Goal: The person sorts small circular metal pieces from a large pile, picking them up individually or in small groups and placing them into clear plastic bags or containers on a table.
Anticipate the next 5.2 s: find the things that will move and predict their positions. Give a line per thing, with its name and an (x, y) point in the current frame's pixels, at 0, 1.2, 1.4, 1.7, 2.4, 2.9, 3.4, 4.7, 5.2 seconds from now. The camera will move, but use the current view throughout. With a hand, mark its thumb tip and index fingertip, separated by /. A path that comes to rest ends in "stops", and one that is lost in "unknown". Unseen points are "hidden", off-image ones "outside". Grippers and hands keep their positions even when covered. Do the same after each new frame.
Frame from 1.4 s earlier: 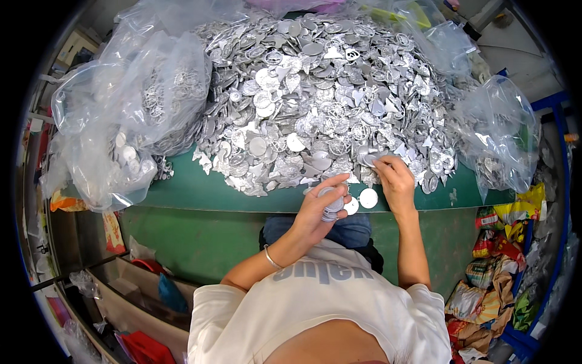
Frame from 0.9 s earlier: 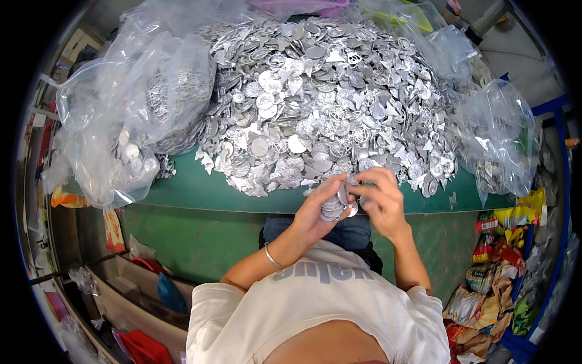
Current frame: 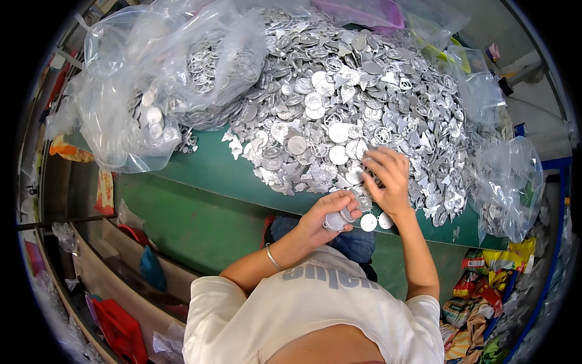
first stack of round silver medallions: (337, 219) (321, 210) (320, 210) (319, 213) (261, 206) (264, 199) (258, 188) (262, 168) (263, 175)
left hand: (343, 198)/(350, 197) (322, 194)/(331, 180) (323, 197)/(332, 180) (323, 199)/(334, 186) (260, 191)/(265, 180) (262, 185)/(264, 176) (251, 174)/(254, 166) (248, 149)/(264, 133) (257, 159)/(266, 146)
right hand: (364, 173)/(367, 158) (357, 141)/(359, 131) (370, 155)/(373, 146) (360, 143)/(365, 124) (275, 163)/(275, 146) (277, 119)/(276, 91) (272, 144)/(272, 122) (277, 127)/(280, 127) (280, 92)/(293, 86)

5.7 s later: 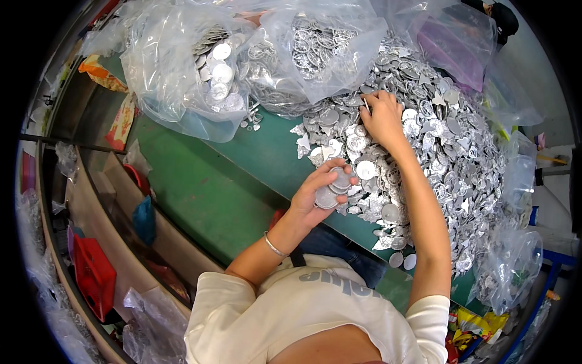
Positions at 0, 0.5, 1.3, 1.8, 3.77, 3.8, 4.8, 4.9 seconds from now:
first stack of round silver medallions: (332, 190) (331, 192) (345, 195) hidden hidden hidden hidden hidden
plain silver disc: (410, 261) (410, 261) (410, 261) (410, 261) (407, 262) (408, 263) (421, 278) (423, 275)
left hand: (334, 175)/(341, 162) (333, 175)/(341, 160) (344, 168)/(362, 161) (419, 205)/(426, 175) (382, 262)/(395, 260) (384, 261)/(397, 259) (423, 267)/(425, 266) (424, 264)/(428, 262)
right hand: (362, 107)/(364, 98) (368, 100)/(370, 98) (370, 178)/(370, 163) (418, 203)/(414, 178) (398, 272)/(407, 263) (400, 271)/(409, 263) (440, 257)/(452, 252) (439, 256)/(452, 252)

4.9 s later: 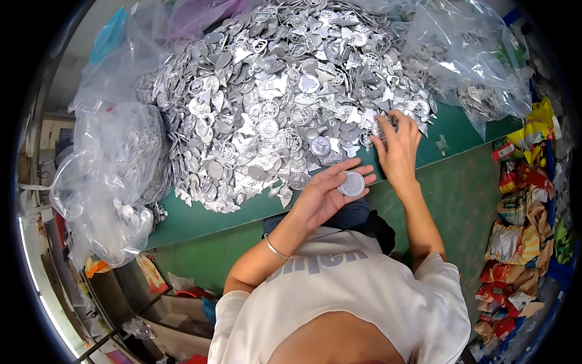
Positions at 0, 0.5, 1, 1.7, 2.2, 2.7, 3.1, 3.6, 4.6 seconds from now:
plain silver disc: (352, 184) (336, 165) hidden hidden hidden hidden hidden hidden hidden
round silver medallion: hidden (381, 157) (430, 128) stops
second stack of embossed silver medallions: hidden hidden hidden (364, 155) (374, 163) (369, 164) (373, 159) hidden hidden
left hand: (346, 171)/(360, 160) (332, 156)/(343, 147) (374, 143)/(376, 122) (368, 139)/(378, 136) (377, 135)/(392, 145) (385, 147)/(387, 138) (382, 133)/(391, 140) (395, 118)/(395, 103) (369, 136)/(370, 116)
right hand: (377, 137)/(383, 119) (385, 155)/(391, 148) (419, 122)/(428, 119) (412, 151)/(416, 131) (404, 153)/(407, 144) (405, 127)/(412, 128) (411, 135)/(413, 129) (434, 110)/(435, 103) (420, 146)/(423, 137)

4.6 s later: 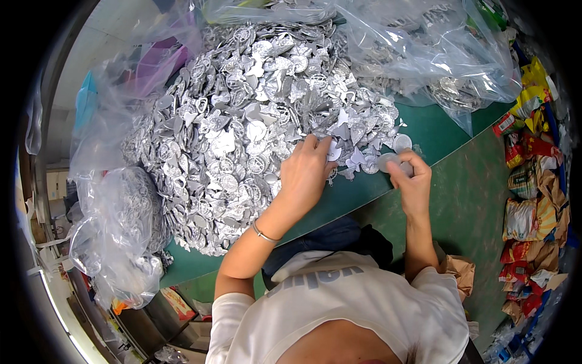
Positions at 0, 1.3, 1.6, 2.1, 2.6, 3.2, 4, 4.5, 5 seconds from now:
second stack of embossed silver medallions: hidden (323, 188) (330, 189) (326, 192) (328, 195) (330, 215) (310, 224) (300, 223) (299, 221)
small bunch of silver medallions: (397, 165) (364, 175) (375, 177) (377, 175) (364, 186) hidden hidden hidden hidden
left hand: (333, 165)/(330, 144) (337, 178)/(342, 165) (339, 180)/(346, 169) (329, 181)/(336, 170) (334, 186)/(340, 172) (336, 202)/(348, 187) (313, 217)/(316, 207) (301, 212)/(308, 204) (297, 208)/(310, 192)
right hand: (390, 164)/(395, 153) (359, 182)/(360, 166) (367, 187)/(360, 159) (384, 159)/(365, 153) (354, 192)/(352, 153) (352, 206)/(343, 182) (322, 178)/(310, 166) (312, 171)/(308, 158) (320, 180)/(318, 176)

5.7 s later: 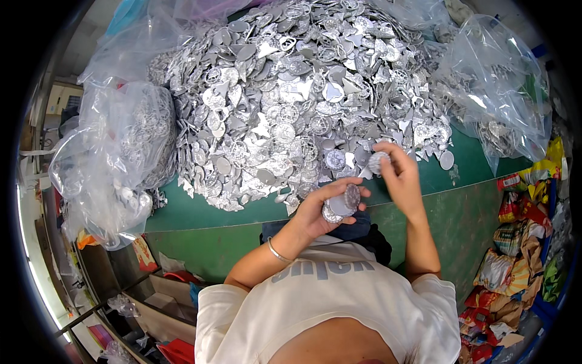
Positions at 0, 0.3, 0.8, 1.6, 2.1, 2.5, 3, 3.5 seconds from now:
second stack of embossed silver medallions: (340, 205) (333, 206) (328, 205) (320, 210) (314, 212) (305, 198) (300, 216) (283, 217)
small bunch of embossed silver discs: (378, 163) (381, 163) (385, 162) (365, 159) (354, 174) hidden hidden hidden
left hand: (338, 181)/(359, 182) (343, 196)/(344, 193) (335, 192)/(336, 186) (327, 198)/(329, 191) (317, 196)/(326, 187) (291, 175)/(316, 171) (291, 196)/(306, 189) (271, 198)/(287, 193)
right hand: (381, 161)/(377, 149) (364, 169)/(363, 145) (381, 160)/(388, 150) (347, 161)/(354, 154) (356, 149)/(346, 159) (294, 204)/(294, 179) (292, 161)/(295, 152) (291, 154)/(293, 151)

